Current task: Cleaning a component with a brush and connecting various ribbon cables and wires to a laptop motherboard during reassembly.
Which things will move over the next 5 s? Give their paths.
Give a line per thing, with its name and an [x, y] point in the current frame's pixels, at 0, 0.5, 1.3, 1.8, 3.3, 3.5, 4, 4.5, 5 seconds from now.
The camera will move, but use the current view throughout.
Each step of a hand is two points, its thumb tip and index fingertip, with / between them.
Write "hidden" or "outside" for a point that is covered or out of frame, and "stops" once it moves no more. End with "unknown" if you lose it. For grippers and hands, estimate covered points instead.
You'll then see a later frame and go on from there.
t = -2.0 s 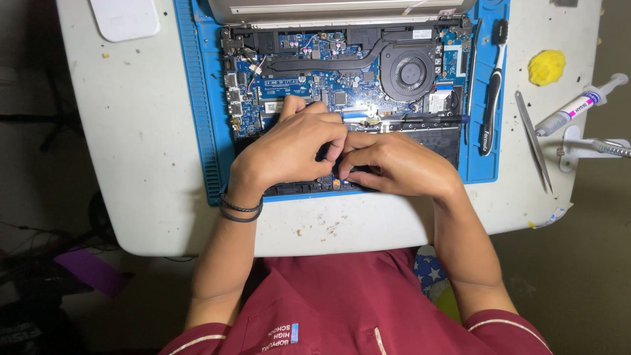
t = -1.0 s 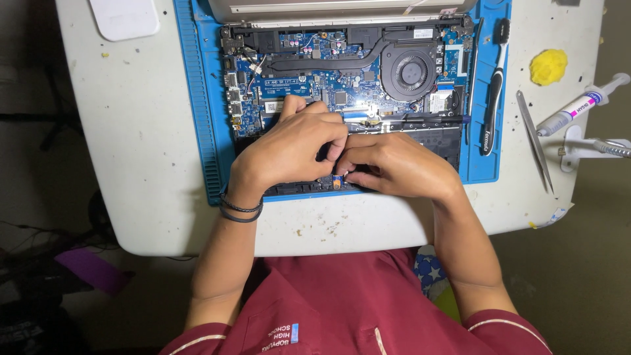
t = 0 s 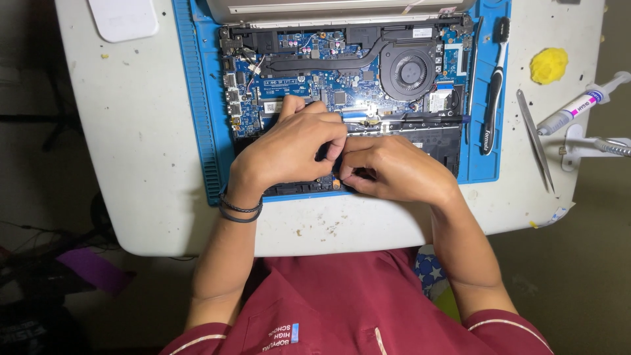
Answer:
thin screwdriver with dark handle and taped shaft: [410, 121] [410, 121] [410, 121] [410, 121] [410, 121] [410, 121] [414, 114] [419, 112] [410, 66]
long bent white ribbon cable: hidden hidden hidden hidden [384, 67] [391, 54] [382, 29] [359, 27] [383, 62]
left hand: [328, 161]/[325, 160] [330, 161]/[326, 160] [347, 120]/[351, 105] [391, 70]/[398, 23] [373, 66]/[380, 55] [369, 55]/[379, 39] [346, 48]/[361, 39] [331, 46]/[335, 40] [356, 79]/[365, 80]
right hand: [346, 181]/[344, 177] [350, 172]/[355, 175] [429, 13]/[436, 16] outside/[424, 3] [398, 73]/[401, 68] [394, 102]/[406, 75] [395, 124]/[400, 119] [406, 115]/[410, 117] [413, 63]/[412, 59]

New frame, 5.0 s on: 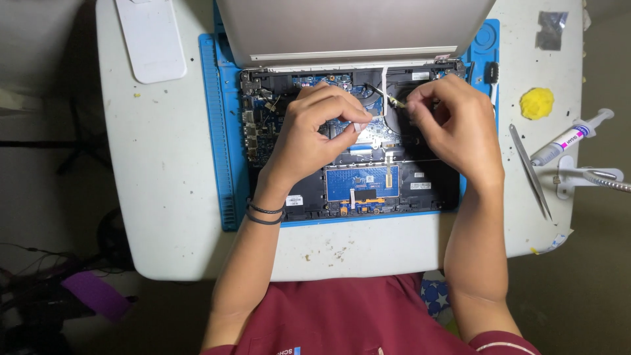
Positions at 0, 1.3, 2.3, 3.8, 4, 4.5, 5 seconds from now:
thin screwdriver with dark handle and taped shaft: [408, 107] [421, 120] stops
long bent white ribbon cable: [385, 106] [385, 129] [427, 102] [385, 140] [382, 133] [400, 134] [381, 127]
left hand: [361, 120]/[369, 122] [379, 138]/[385, 125] [365, 133]/[369, 125] [376, 146]/[372, 136] [378, 142]/[373, 130] [390, 158]/[390, 155] [383, 151]/[378, 156]
right hand: [411, 104]/[410, 101] [386, 123]/[390, 130] [444, 92]/[417, 91] [384, 149]/[379, 139] [390, 137]/[383, 128] [401, 120]/[393, 112] [399, 154]/[394, 147]

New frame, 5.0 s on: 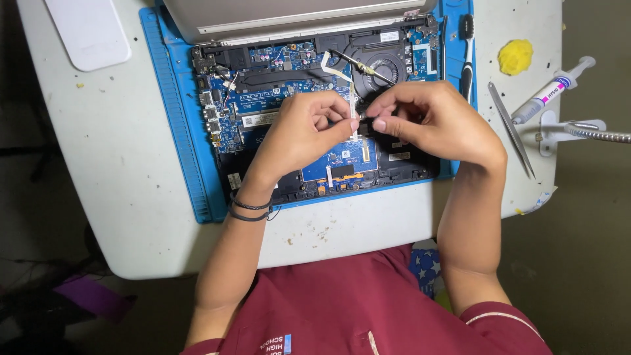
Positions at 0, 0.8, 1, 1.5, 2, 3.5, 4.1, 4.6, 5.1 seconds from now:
long bent white ribbon cable: [352, 97] [350, 105] [351, 103] [363, 97] [350, 109] [358, 103] [352, 125] [355, 134] [354, 133]
left hand: [357, 123]/[352, 128] [353, 118]/[352, 116] [348, 110]/[351, 107] [346, 94]/[356, 68] [346, 95]/[369, 78] [356, 107]/[360, 110] [350, 122]/[354, 117] [353, 132]/[357, 125] [352, 131]/[356, 124]
right hand: [374, 124]/[368, 118] [350, 138]/[366, 146] [351, 138]/[369, 146] [368, 138]/[372, 146] [361, 137]/[364, 147] [389, 76]/[391, 80] [374, 165]/[367, 170] [367, 186]/[358, 189] [367, 188]/[356, 187]

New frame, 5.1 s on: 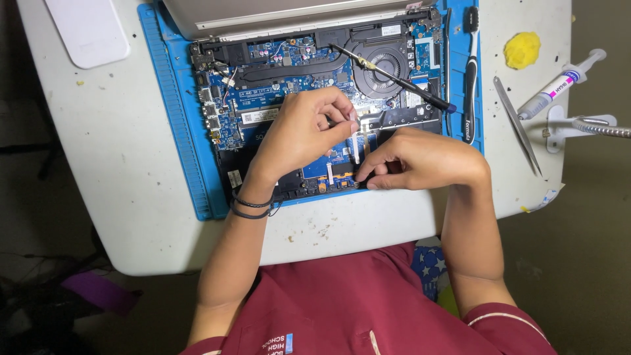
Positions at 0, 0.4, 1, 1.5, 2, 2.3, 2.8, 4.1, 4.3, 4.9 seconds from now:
long bent white ribbon cable: [354, 128] [353, 127] [350, 129] [350, 128] [354, 138] [357, 146] [357, 149] stops
left hand: [352, 126]/[356, 119] [351, 124]/[355, 117] [349, 124]/[351, 119] [348, 124]/[351, 119] [353, 133]/[355, 127] [358, 144]/[358, 139] [355, 147]/[356, 141] [357, 155]/[357, 149] stops
right hand: [368, 184]/[357, 183] [370, 182]/[359, 182] [364, 176]/[362, 176] [364, 179]/[365, 182] [373, 151]/[371, 146] [360, 162]/[361, 157] [363, 163]/[369, 166] [367, 174]/[377, 176] stops

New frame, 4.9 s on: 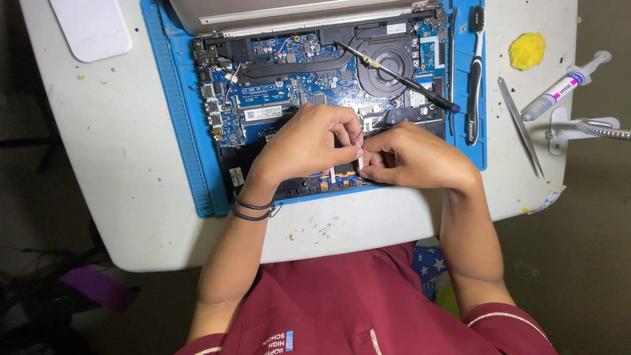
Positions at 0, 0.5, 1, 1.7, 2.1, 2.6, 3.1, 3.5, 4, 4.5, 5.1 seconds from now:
long bent white ribbon cable: [360, 151] [359, 153] [359, 152] [356, 151] [355, 150] [362, 134] [368, 123] [374, 122] stops
left hand: [358, 152]/[358, 148] [357, 152]/[358, 148] [357, 154]/[357, 150] [352, 149]/[353, 146] [350, 148]/[352, 145] [360, 136]/[359, 126] [362, 122]/[366, 112] [365, 122]/[369, 120] [368, 128]/[372, 128] stops
right hand: [368, 171]/[380, 176] [368, 173]/[385, 179] [367, 178]/[381, 178] [366, 174]/[372, 174] [368, 169]/[378, 169] [389, 107]/[389, 103] [385, 101]/[387, 101] [391, 107]/[388, 105] [388, 120]/[390, 115] [386, 117]/[388, 120] [389, 114]/[391, 117]

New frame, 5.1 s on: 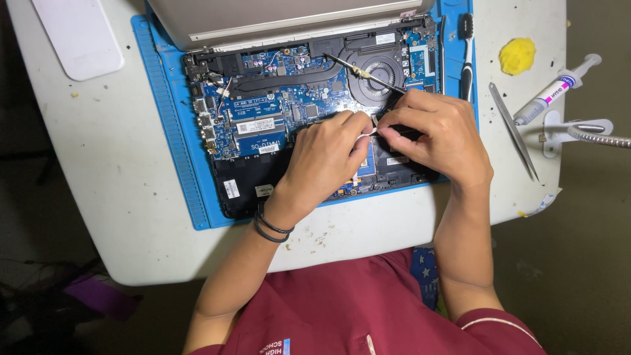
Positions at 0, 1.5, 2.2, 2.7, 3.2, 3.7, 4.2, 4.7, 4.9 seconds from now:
thin screwdriver with dark handle and taped shaft: [385, 84] [385, 84] [385, 84] [385, 84] [385, 84] [386, 84] [389, 85] [391, 77] [394, 63]
long bent white ribbon cable: [366, 135] [367, 132] [369, 129] [368, 128] [368, 127] [370, 129] [360, 138] [349, 145] [349, 145]
left hand: [362, 134]/[366, 132] [364, 132]/[366, 128] [365, 130]/[367, 124] [369, 131]/[365, 121] [370, 130]/[365, 120] [374, 129]/[360, 123] [372, 125]/[367, 113] [335, 95]/[326, 85] [321, 85]/[309, 79]
right hand: [381, 122]/[383, 125] [379, 121]/[386, 120] [378, 120]/[379, 110] [377, 122]/[378, 117] [379, 122]/[379, 122] [399, 92]/[403, 83] [402, 88]/[404, 89] [413, 81]/[407, 86] [429, 76]/[417, 80]

